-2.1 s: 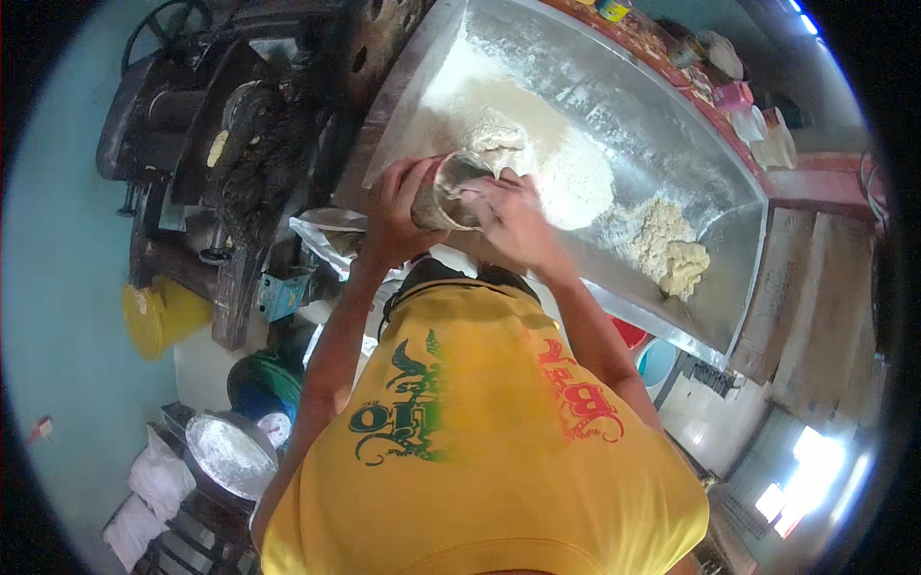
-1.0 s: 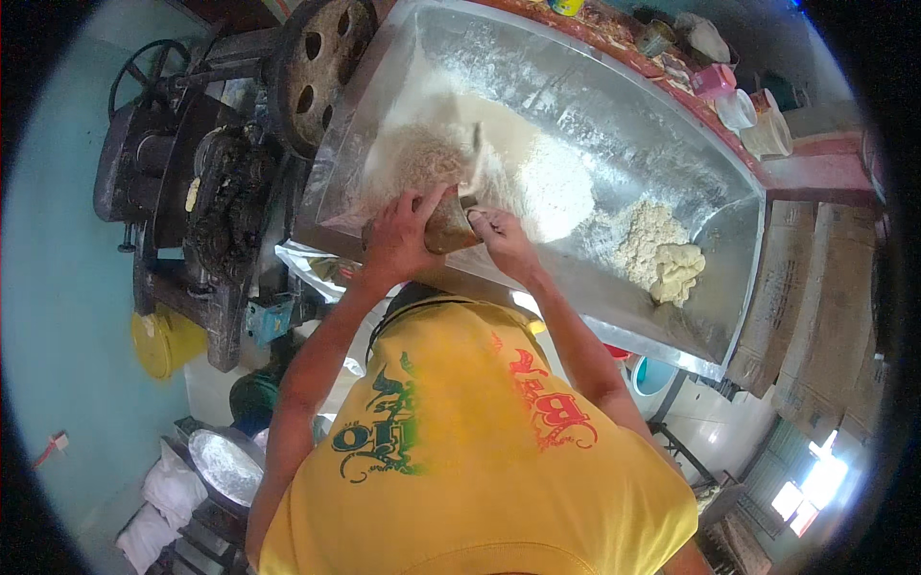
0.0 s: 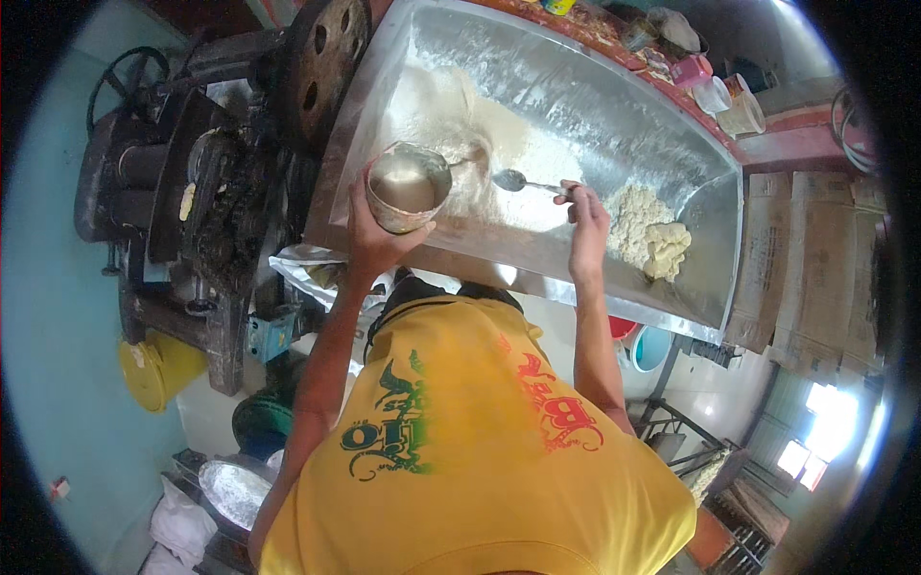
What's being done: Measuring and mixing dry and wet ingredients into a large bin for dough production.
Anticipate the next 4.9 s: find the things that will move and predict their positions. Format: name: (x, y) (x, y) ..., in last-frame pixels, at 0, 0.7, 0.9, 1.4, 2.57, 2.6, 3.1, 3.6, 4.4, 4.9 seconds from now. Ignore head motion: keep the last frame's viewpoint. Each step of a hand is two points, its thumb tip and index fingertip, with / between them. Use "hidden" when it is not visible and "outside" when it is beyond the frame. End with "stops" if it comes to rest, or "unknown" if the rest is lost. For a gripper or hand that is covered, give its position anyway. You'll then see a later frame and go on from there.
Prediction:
worn tin can: (407, 188) (471, 222) (472, 205) (499, 221) (437, 240) (438, 240) (457, 226) (497, 220) (450, 229) (425, 208)
metal spoon: (532, 183) (490, 206) (520, 193) (518, 207) hidden hidden (486, 214) (524, 210) (499, 193) (482, 183)
left hand: (427, 221)/(377, 163) (454, 251)/(458, 181) (465, 242)/(461, 176) (486, 251)/(489, 184) (432, 261)/(420, 202) (433, 262)/(422, 204) (450, 265)/(454, 200) (485, 251)/(488, 182) (440, 257)/(441, 188) (428, 246)/(410, 174)
right hand: (583, 189)/(564, 184) (512, 209)/(499, 212) (549, 192)/(532, 202) (525, 204)/(513, 210) (466, 227)/(458, 220) (464, 229)/(455, 224) (516, 205)/(504, 205) (546, 202)/(533, 206) (486, 203)/(475, 204) (520, 187)/(504, 186)

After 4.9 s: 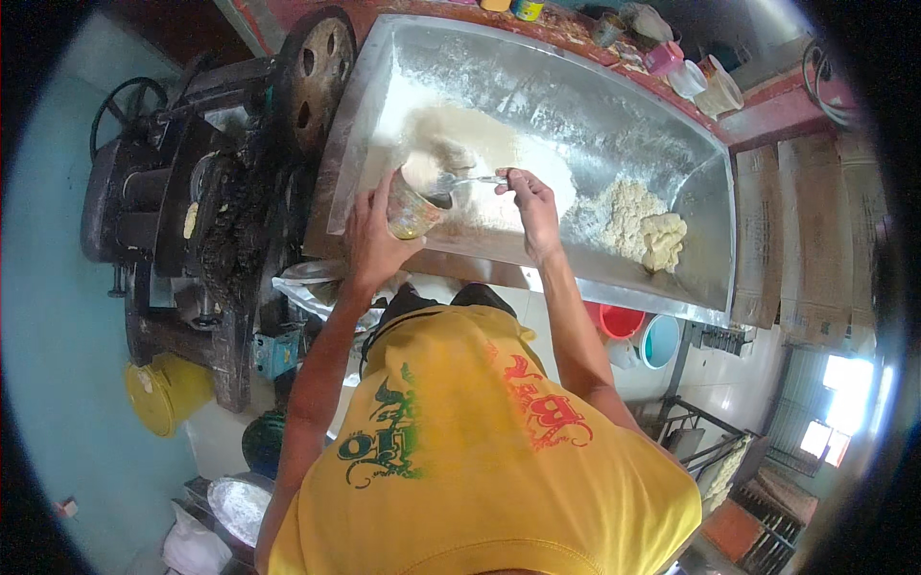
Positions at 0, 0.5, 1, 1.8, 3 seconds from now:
worn tin can: (416, 206) (457, 228) (449, 208) (506, 213) (571, 1)
metal spoon: (469, 180) (487, 186) (503, 192) hidden hidden
left hand: (421, 243)/(399, 174) (443, 254)/(450, 190) (460, 241)/(446, 185) (538, 224)/(495, 182) (439, 197)/(417, 179)
right hand: (505, 181)/(490, 182) (490, 216)/(482, 218) (524, 182)/(509, 185) (541, 220)/(537, 207) (579, 6)/outside

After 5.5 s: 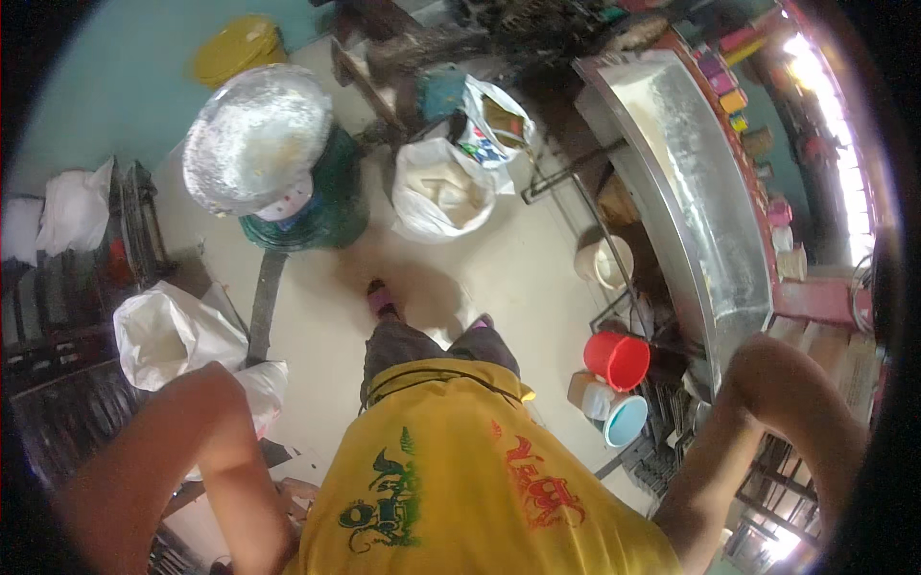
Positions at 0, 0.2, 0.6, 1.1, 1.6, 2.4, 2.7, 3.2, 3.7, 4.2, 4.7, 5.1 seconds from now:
white plastic scoop: (443, 191) (443, 191) (443, 191) (447, 204) (430, 175) (574, 212) (651, 214) (729, 223) (672, 220) (682, 184) (665, 150) (666, 185)
right hand: (807, 225)/(802, 191) (736, 106)/(716, 68) (438, 219)/(442, 215) (451, 221)/(456, 212) (445, 172)/(448, 175) (569, 242)/(552, 249) (642, 248)/(631, 253) (722, 247)/(714, 247) (672, 227)/(671, 241) (676, 190)/(676, 204) (645, 127)/(649, 133) (654, 180)/(653, 196)

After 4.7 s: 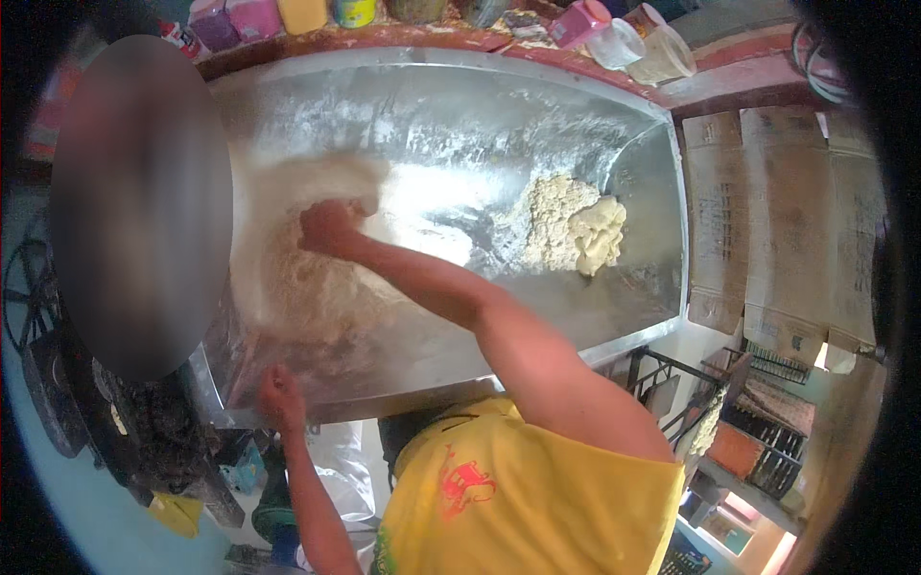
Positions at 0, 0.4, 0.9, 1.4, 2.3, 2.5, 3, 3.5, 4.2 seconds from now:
white plastic scoop: (350, 208) (406, 280) (332, 242) (318, 307) (423, 171) (325, 154) (256, 161) (339, 243) (314, 281)
left hand: (282, 368)/(281, 372) (284, 365)/(279, 368) (287, 359)/(286, 364) (292, 367)/(289, 372) (307, 352)/(303, 354) (291, 371)/(288, 377) (296, 358)/(293, 363) (292, 364)/(289, 366) (292, 377)/(290, 384)
right hand: (301, 241)/(314, 226) (390, 302)/(411, 295) (306, 252)/(331, 254) (316, 280)/(333, 288) (419, 189)/(439, 184) (314, 190)/(324, 168) (279, 209)/(270, 193) (335, 280)/(360, 265) (316, 279)/(321, 302)

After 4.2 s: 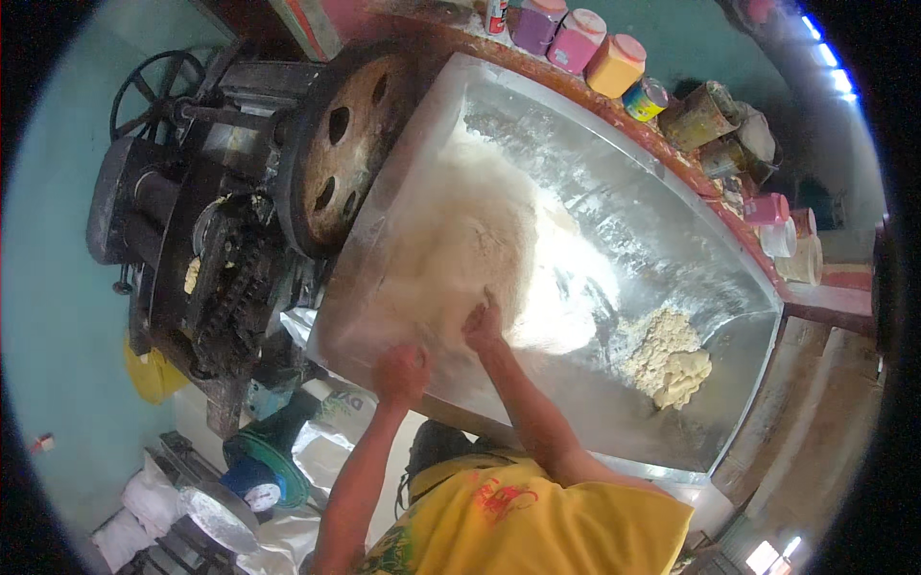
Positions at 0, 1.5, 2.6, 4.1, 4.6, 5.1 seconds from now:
white plastic scoop: (486, 287) (498, 250) (544, 163) (472, 274) (544, 182) (456, 229)
left hand: (424, 353)/(413, 357) (430, 351)/(420, 352) (442, 349)/(431, 353) (442, 345)/(430, 346) (445, 345)/(428, 348) (449, 349)/(433, 348)
right hand: (488, 287)/(481, 308) (486, 301)/(486, 293) (531, 205)/(528, 191) (478, 319)/(471, 303) (552, 224)/(551, 207) (459, 278)/(454, 259)

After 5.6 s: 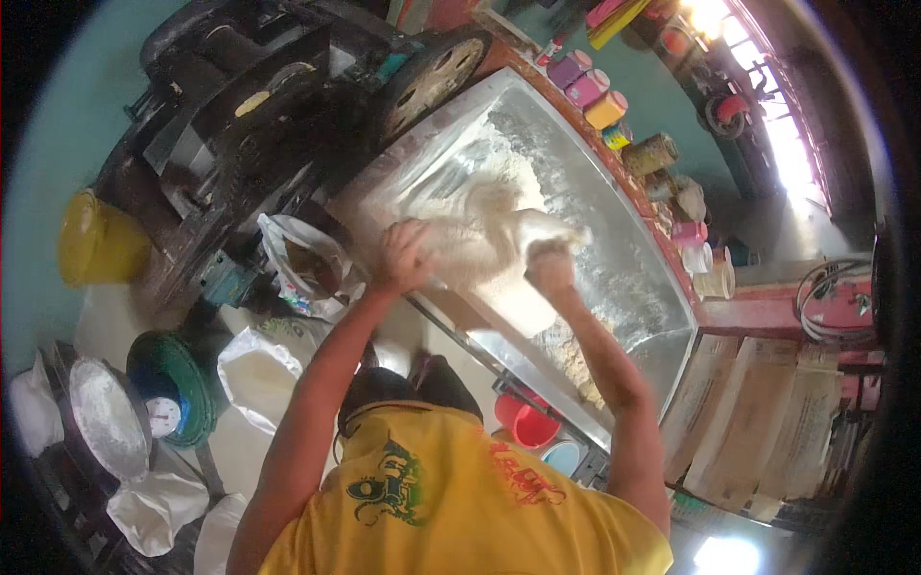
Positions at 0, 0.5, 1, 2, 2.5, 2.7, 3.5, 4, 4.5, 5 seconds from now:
white plastic scoop: (544, 234) (581, 322) (406, 421) (191, 514) (142, 507) (145, 505) (159, 499) (168, 495) (146, 520) (96, 473)
left hand: (431, 256)/(425, 232) (284, 468)/(272, 467) (315, 502)/(313, 496) (292, 562)/(295, 560) (206, 549)/(209, 546) (213, 547)/(218, 545) (225, 542)/(229, 540) (206, 543)/(210, 540) (214, 562)/(214, 558) (192, 548)/(192, 543)
right hand: (530, 264)/(537, 258) (571, 363)/(567, 359) (433, 450)/(432, 439) (208, 523)/(215, 521) (153, 520)/(151, 511) (159, 501)/(159, 493) (169, 492)/(172, 489) (172, 493)/(175, 490) (156, 521)/(160, 519) (114, 489)/(113, 473)

